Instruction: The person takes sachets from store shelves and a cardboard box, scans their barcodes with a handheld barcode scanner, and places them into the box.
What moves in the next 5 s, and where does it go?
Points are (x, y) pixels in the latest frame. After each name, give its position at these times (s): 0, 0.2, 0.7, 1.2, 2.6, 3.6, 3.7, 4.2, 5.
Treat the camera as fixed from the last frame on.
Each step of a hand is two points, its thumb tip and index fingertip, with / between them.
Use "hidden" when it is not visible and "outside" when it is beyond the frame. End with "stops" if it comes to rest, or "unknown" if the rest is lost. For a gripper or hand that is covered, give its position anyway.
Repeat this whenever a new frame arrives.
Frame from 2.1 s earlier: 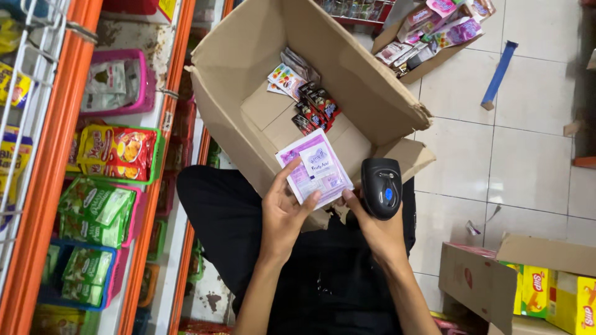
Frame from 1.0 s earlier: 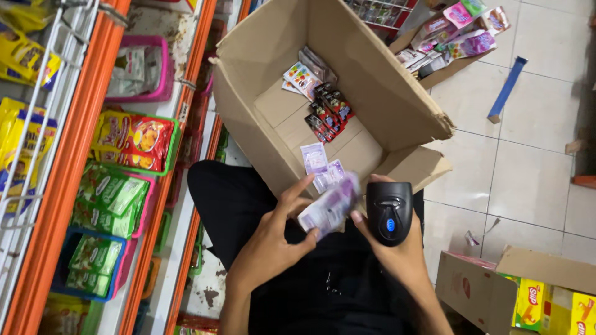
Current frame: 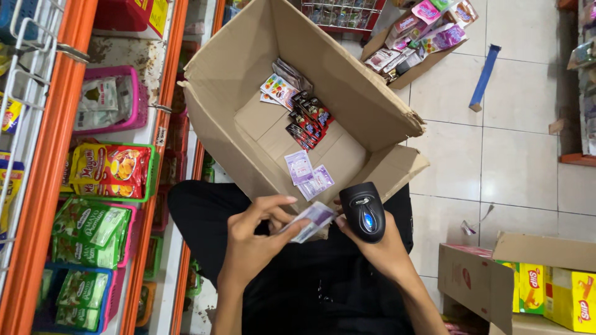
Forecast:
black handheld barcode scanner: (363, 210) (364, 208) (364, 209) (370, 206) outside hidden hidden hidden hidden
magenta-purple Nutrijell sachets: (310, 222) (311, 219) (309, 214) (315, 208) hidden hidden hidden hidden hidden
left hand: (303, 219)/(292, 195) (302, 217)/(292, 193) (302, 217)/(288, 199) (299, 219)/(300, 209) unknown
right hand: (338, 222)/(338, 204) (338, 222)/(339, 203) (340, 216)/(341, 201) (344, 211)/(345, 199) outside unknown

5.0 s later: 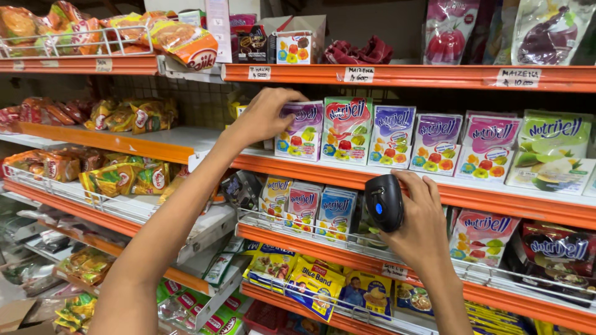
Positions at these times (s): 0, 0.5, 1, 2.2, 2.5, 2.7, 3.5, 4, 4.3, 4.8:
black handheld barcode scanner: (384, 202) (384, 200) (398, 218) hidden hidden hidden hidden hidden hidden hidden
left hand: (294, 119)/(306, 99) (315, 141)/(310, 124) (328, 150)/(317, 124) unknown
right hand: (381, 224)/(384, 192) (375, 222)/(383, 192) (399, 244)/(408, 208) unknown

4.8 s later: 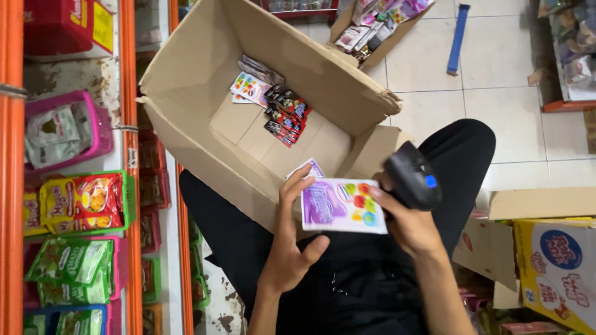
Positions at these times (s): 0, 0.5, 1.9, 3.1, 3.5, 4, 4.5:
black handheld barcode scanner: (413, 176) (389, 185) (371, 195) outside outside hidden hidden
lilac Nutrijell sachet: (343, 205) (334, 197) (316, 211) outside hidden hidden hidden
left hand: (332, 236)/(310, 176) (343, 210)/(333, 174) (295, 212)/(300, 206) outside unknown
right hand: (375, 193)/(385, 187) (359, 194)/(357, 189) (332, 218)/(349, 212) outside outside unknown

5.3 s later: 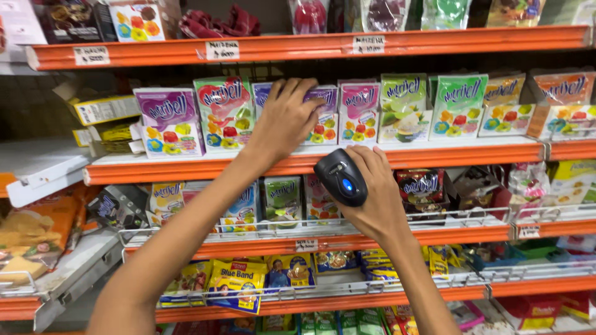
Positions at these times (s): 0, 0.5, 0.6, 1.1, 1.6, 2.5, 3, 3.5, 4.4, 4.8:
black handheld barcode scanner: (341, 177) (351, 188) (374, 218) hidden outside outside outside outside outside outside
lilac Nutrijell sachet: (319, 110) (330, 115) (335, 111) hidden hidden hidden hidden hidden hidden hidden
left hand: (320, 113)/(323, 100) (340, 138)/(342, 118) (357, 152)/(363, 134) outside outside outside outside outside outside outside
right hand: (331, 190)/(345, 151) (340, 207)/(358, 160) (368, 241)/(384, 189) outside outside outside outside outside outside outside

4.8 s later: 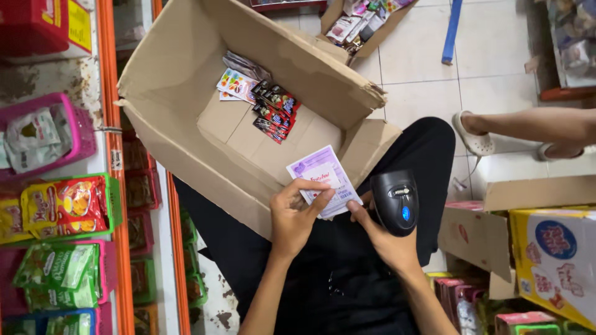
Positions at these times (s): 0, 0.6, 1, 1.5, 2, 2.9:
black handheld barcode scanner: (395, 201) (451, 197) (497, 180) (475, 181) (412, 176) (390, 207)
lilac Nutrijell sachet: (324, 181) (365, 190) (411, 195) (400, 191) (363, 187) (332, 209)
left hand: (331, 194)/(328, 187) (341, 204)/(284, 144) (310, 195)/(286, 149) (300, 189)/(298, 153) (320, 194)/(320, 178) (326, 221)/(308, 172)
right hand: (350, 205)/(364, 208) (397, 201)/(409, 195) (436, 190)/(449, 189) (429, 195)/(443, 194) (376, 183)/(383, 183) (350, 217)/(357, 208)

